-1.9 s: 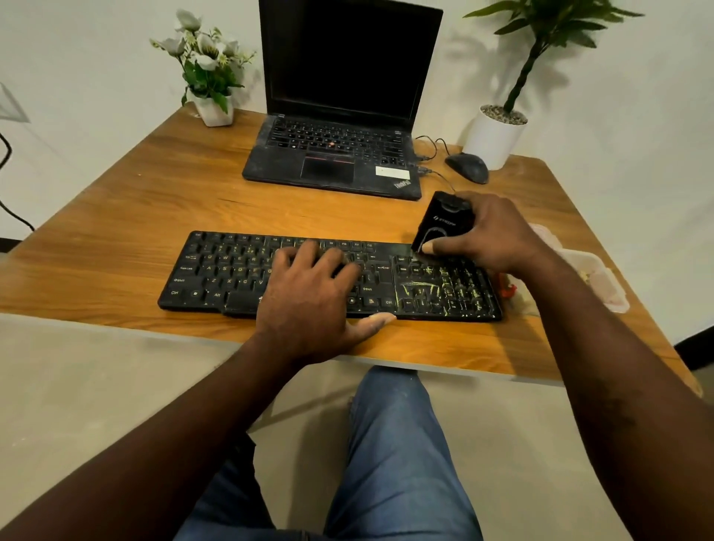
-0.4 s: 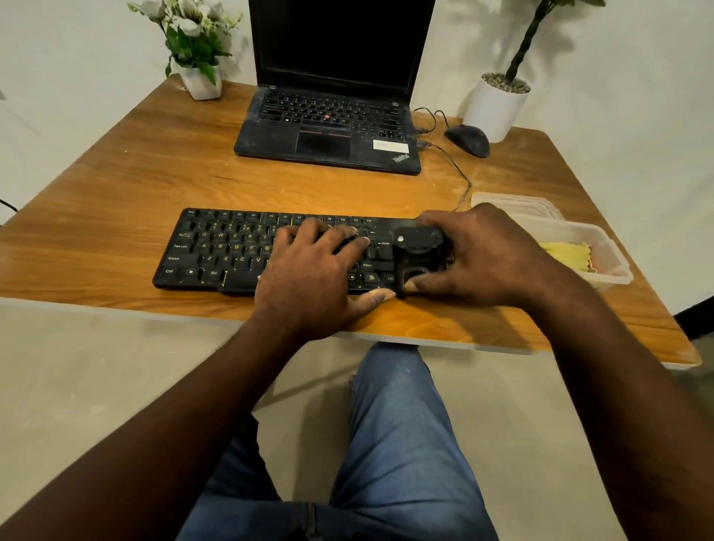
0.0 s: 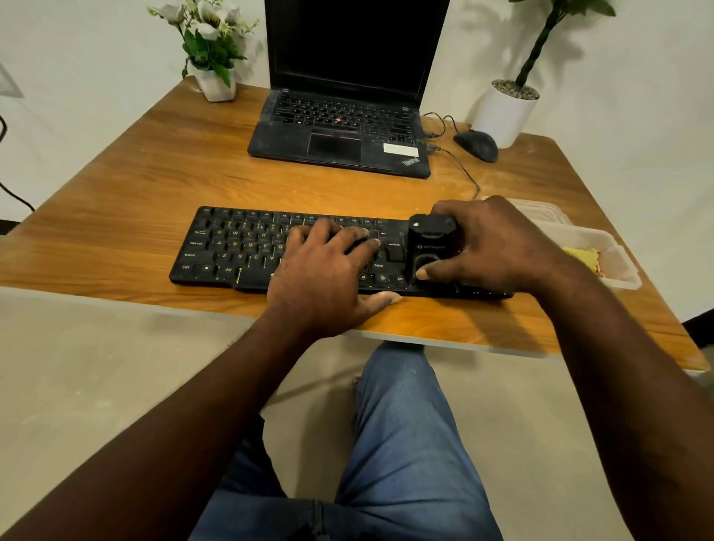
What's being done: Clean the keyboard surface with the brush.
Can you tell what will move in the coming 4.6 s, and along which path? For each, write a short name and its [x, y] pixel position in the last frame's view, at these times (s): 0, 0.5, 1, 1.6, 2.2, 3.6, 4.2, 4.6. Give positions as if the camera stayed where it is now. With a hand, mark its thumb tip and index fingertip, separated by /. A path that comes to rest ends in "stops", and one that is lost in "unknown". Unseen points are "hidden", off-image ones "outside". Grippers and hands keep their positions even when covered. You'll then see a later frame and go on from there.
black cleaning brush: [431, 248] [421, 236] [426, 236] [431, 257] [486, 226] [435, 235] [469, 221] [430, 220]
left hand: [396, 292]/[369, 236] [396, 290]/[370, 235] [397, 290]/[371, 235] [395, 290]/[369, 237] [397, 292]/[370, 238] [418, 295]/[397, 261] stops
right hand: [420, 275]/[427, 240] [411, 268]/[414, 230] [414, 265]/[421, 228] [424, 282]/[422, 244] [469, 255]/[478, 213] [415, 253]/[436, 221] [443, 235]/[469, 210] [414, 235]/[437, 207]

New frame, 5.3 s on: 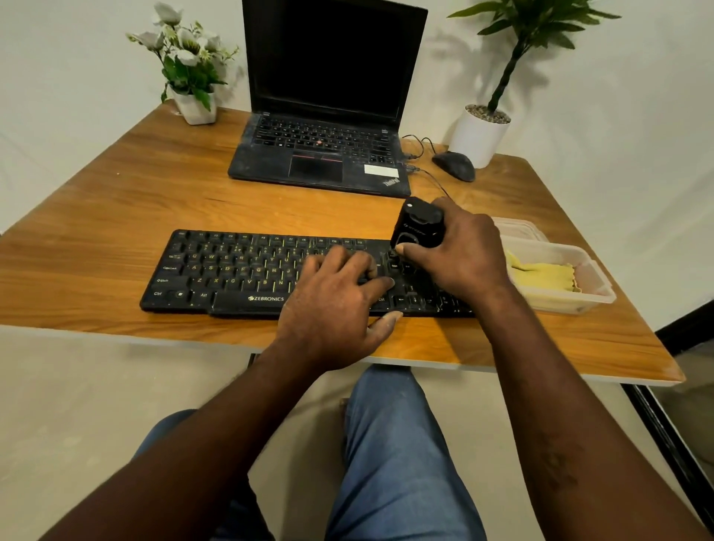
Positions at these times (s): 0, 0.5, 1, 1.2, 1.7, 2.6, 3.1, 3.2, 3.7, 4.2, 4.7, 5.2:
black cleaning brush: [417, 226] [411, 236] [411, 221] [409, 221] [411, 220] [383, 226] [405, 202] [399, 214] [415, 218] [436, 222] stops
right hand: [398, 245]/[421, 213] [401, 261]/[406, 224] [402, 249]/[405, 210] [404, 252]/[405, 218] [403, 250]/[404, 212] [385, 251]/[379, 213] [395, 230]/[397, 188] [388, 242]/[390, 200] [409, 244]/[408, 206] [426, 252]/[433, 218] [425, 247]/[428, 207] [414, 236]/[438, 228]

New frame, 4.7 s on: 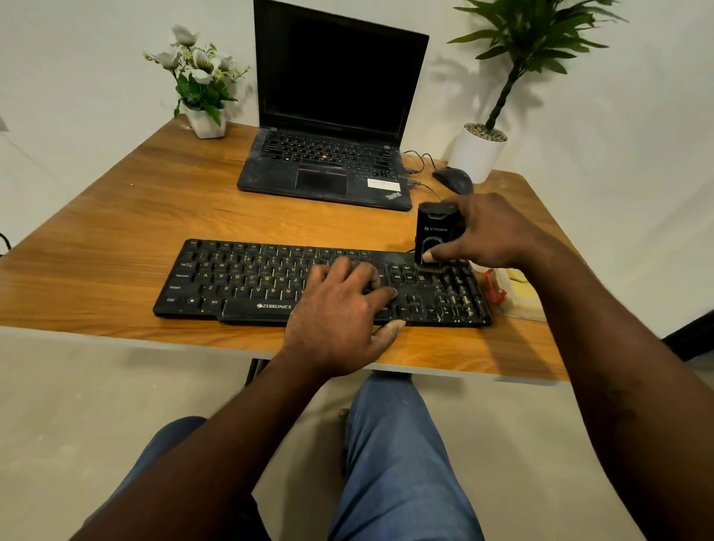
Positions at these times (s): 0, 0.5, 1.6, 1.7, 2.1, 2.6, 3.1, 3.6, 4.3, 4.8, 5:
black cleaning brush: [436, 234] [437, 238] [398, 237] [414, 243] [433, 231] [432, 260] [422, 256] [444, 264] [447, 261] [460, 300] [473, 286]
right hand: [427, 259]/[430, 221] [417, 248]/[439, 241] [376, 248]/[402, 239] [393, 250]/[419, 240] [413, 249]/[435, 218] [417, 280]/[430, 245] [405, 273]/[425, 239] [423, 281]/[444, 251] [433, 285]/[440, 246] [442, 327]/[452, 280] [448, 306]/[470, 275]

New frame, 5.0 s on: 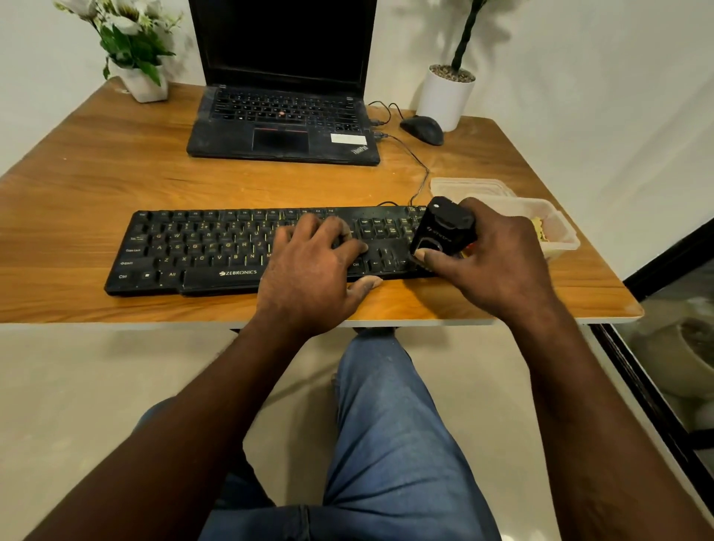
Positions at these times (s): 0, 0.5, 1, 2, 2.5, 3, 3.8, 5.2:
black cleaning brush: [442, 231] [440, 246] [430, 221] [466, 261] [448, 248] [470, 255] [469, 262] [454, 230]
black Zebronics keyboard: [286, 249] [284, 248] [284, 246] [283, 247] [281, 246] [278, 247] [246, 245] [242, 243]
left hand: [378, 275]/[355, 240] [377, 275]/[356, 241] [377, 277]/[355, 240] [374, 277]/[353, 240] [376, 275]/[355, 241] [375, 273]/[351, 242] [359, 258]/[311, 247] [374, 277]/[348, 249]
right hand: [418, 254]/[439, 220] [412, 257]/[440, 229] [406, 227]/[436, 214] [441, 264]/[468, 252] [422, 253]/[453, 239] [443, 260]/[474, 248] [443, 262]/[468, 249] [430, 242]/[451, 229]

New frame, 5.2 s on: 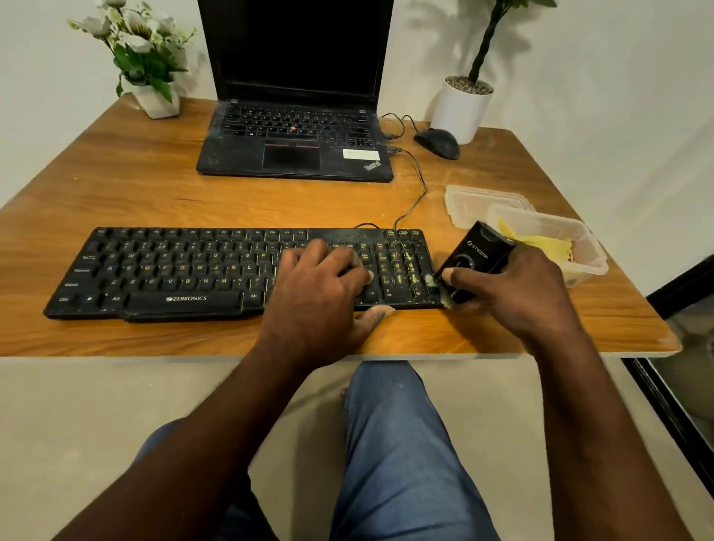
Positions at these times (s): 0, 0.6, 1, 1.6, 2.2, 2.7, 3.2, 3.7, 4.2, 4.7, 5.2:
black cleaning brush: [473, 259] [466, 247] [458, 236] [460, 261] [410, 280] [387, 199] [395, 195] [396, 190] [396, 201] [405, 195] [427, 205]
right hand: [447, 271]/[470, 256] [441, 252]/[464, 247] [435, 244]/[458, 229] [428, 272]/[456, 249] [390, 293]/[415, 262] [368, 219]/[389, 174] [377, 214]/[399, 171] [385, 216]/[394, 169] [386, 230]/[386, 182] [394, 222]/[401, 175] [414, 234]/[421, 191]

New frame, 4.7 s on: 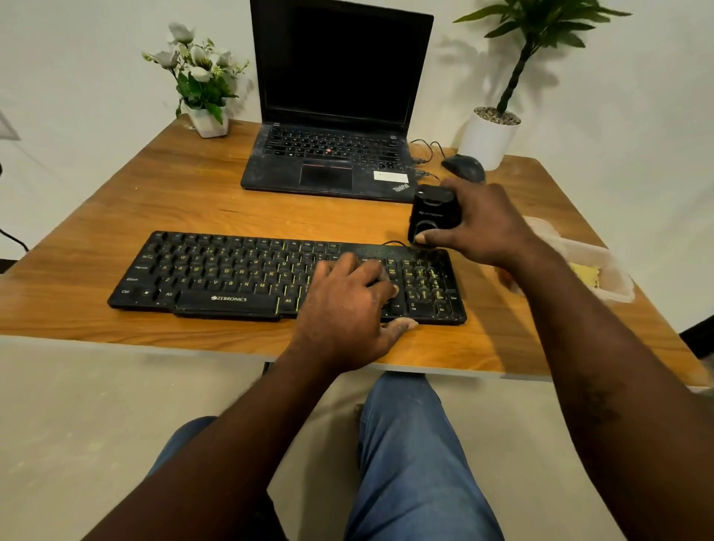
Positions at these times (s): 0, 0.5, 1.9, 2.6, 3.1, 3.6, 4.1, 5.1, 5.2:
black cleaning brush: [433, 216] [454, 227] [425, 237] [463, 239] [458, 247] [428, 251] [435, 247] [427, 263] [430, 269]
right hand: [421, 241]/[429, 198] [440, 253]/[448, 214] [413, 265]/[418, 222] [447, 266]/[454, 226] [443, 274]/[451, 234] [412, 276]/[423, 237] [414, 266]/[435, 230] [409, 286]/[416, 248] [417, 295]/[418, 254]

